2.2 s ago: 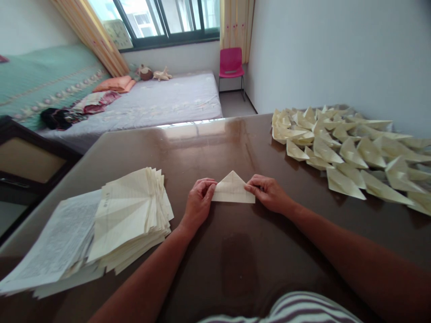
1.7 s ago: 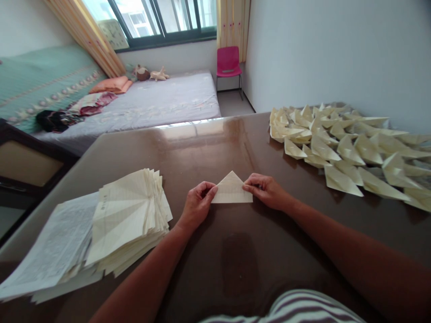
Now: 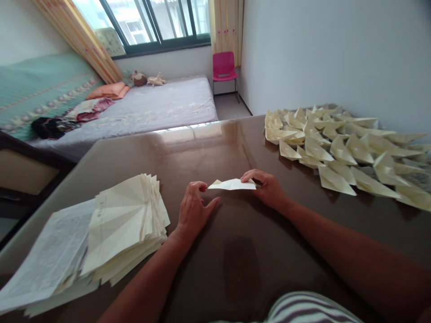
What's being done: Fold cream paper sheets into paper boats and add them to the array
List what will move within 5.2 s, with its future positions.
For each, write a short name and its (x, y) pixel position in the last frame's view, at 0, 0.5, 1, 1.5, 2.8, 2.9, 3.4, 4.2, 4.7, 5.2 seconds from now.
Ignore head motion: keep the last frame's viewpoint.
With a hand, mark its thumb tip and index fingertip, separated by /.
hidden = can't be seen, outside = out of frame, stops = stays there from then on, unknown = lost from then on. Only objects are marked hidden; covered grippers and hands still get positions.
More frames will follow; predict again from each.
folded cream paper sheet: (232, 185) (231, 191) (229, 193) (228, 190) (230, 189) (230, 189) (229, 190) (229, 190) (229, 190) (223, 196)
left hand: (216, 197)/(205, 188) (216, 202)/(217, 204) (219, 206)/(222, 205) (217, 195)/(220, 194) (227, 207)/(234, 195) (227, 207)/(234, 196) (223, 209)/(230, 196) (221, 209)/(229, 197) (221, 204)/(223, 198) (227, 205)/(218, 179)
right hand: (245, 187)/(243, 184) (245, 190)/(242, 179) (246, 199)/(243, 200) (243, 189)/(244, 191) (242, 189)/(244, 186) (242, 191)/(239, 187) (253, 201)/(245, 195) (254, 195)/(251, 196) (243, 194)/(245, 194) (240, 202)/(240, 207)

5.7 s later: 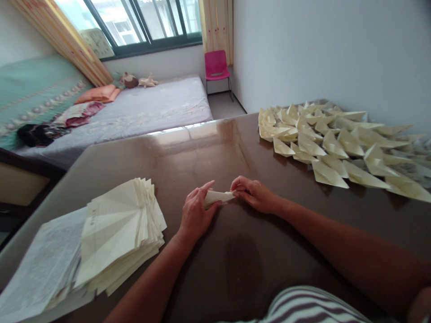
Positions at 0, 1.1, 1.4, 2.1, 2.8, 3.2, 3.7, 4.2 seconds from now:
folded cream paper sheet: (218, 196) (223, 198) (228, 200) (231, 201) (221, 180) stops
left hand: (218, 201)/(214, 183) (224, 203)/(227, 188) (226, 201)/(227, 201) (225, 204)/(231, 203) (209, 191)/(201, 176) (206, 188)/(208, 189) stops
right hand: (235, 195)/(232, 192) (232, 198)/(231, 200) (231, 198)/(230, 200) (232, 198)/(232, 198) (240, 182)/(241, 187) (237, 186)/(240, 191) stops

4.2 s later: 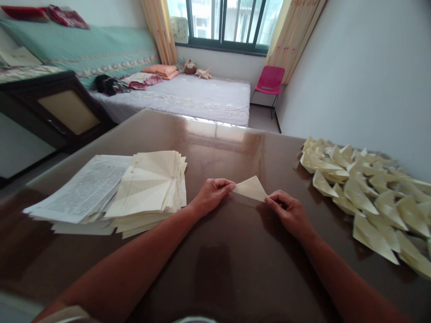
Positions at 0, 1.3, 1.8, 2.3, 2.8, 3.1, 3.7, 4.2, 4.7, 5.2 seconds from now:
folded cream paper sheet: (252, 189) (253, 189) (250, 191) (251, 193) (249, 194) (250, 187) (251, 205) (250, 202) (251, 210) (255, 209)
left hand: (236, 187)/(237, 188) (239, 189)/(240, 184) (239, 188)/(237, 188) (243, 193)/(239, 194) (242, 193)/(234, 198) (245, 197)/(242, 176) (250, 212)/(253, 199) (250, 212)/(255, 190) (238, 210)/(251, 197) (238, 202)/(242, 201)
right hand: (267, 200)/(268, 206) (268, 201)/(269, 206) (267, 200)/(268, 207) (266, 200)/(268, 207) (266, 201)/(270, 212) (267, 199)/(267, 210) (255, 216)/(252, 203) (259, 216)/(253, 207) (262, 211)/(260, 207) (268, 211)/(264, 207)

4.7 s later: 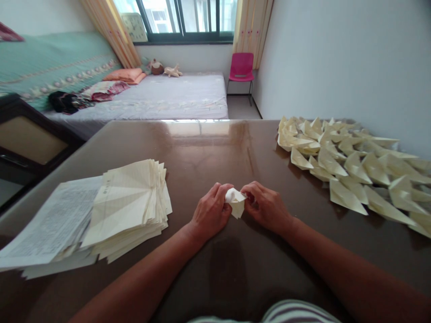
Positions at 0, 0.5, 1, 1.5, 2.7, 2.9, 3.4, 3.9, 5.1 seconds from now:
left hand: (223, 204)/(233, 189) (222, 197)/(226, 195) (227, 205)/(234, 200) (230, 205)/(235, 201) (234, 215)/(245, 210) (233, 220)/(242, 213) (233, 213)/(237, 207) (238, 201)/(241, 198) (229, 211)/(231, 209)
right hand: (246, 200)/(243, 197) (253, 198)/(249, 195) (245, 201)/(243, 197) (241, 199)/(242, 195) (248, 207)/(243, 208) (248, 207)/(243, 208) (248, 206)/(233, 198) (248, 211)/(240, 212) (255, 205)/(242, 209)

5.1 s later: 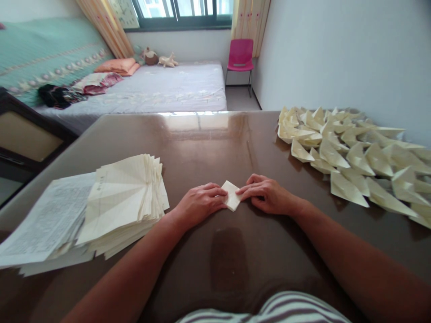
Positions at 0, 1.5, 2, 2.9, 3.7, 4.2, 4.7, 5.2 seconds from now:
left hand: (227, 205)/(229, 203) (223, 189)/(225, 184) (226, 201)/(230, 192) (226, 204)/(230, 190) (228, 197)/(232, 193) (226, 193)/(230, 190) (226, 191)/(227, 185) (226, 198)/(229, 197)
right hand: (254, 199)/(241, 203) (236, 188)/(237, 187) (244, 198)/(237, 191) (241, 203)/(230, 191) (241, 195)/(239, 189) (241, 194)/(241, 186) (241, 193)/(240, 192) (241, 199)/(237, 198)

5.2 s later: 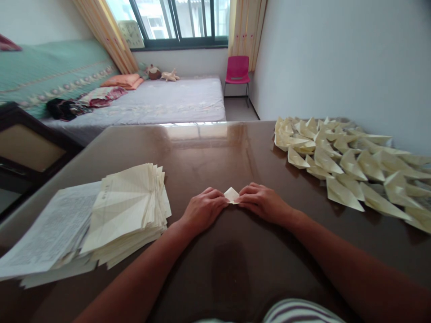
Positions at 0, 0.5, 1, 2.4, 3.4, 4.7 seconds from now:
left hand: (226, 205)/(230, 205) (226, 195)/(229, 186) (231, 209)/(236, 200) (224, 204)/(231, 200) (229, 202)/(235, 189) (229, 203)/(235, 192)
right hand: (241, 206)/(237, 205) (240, 196)/(239, 192) (243, 203)/(234, 196) (234, 208)/(230, 191) (236, 206)/(227, 195) (236, 204)/(233, 195)

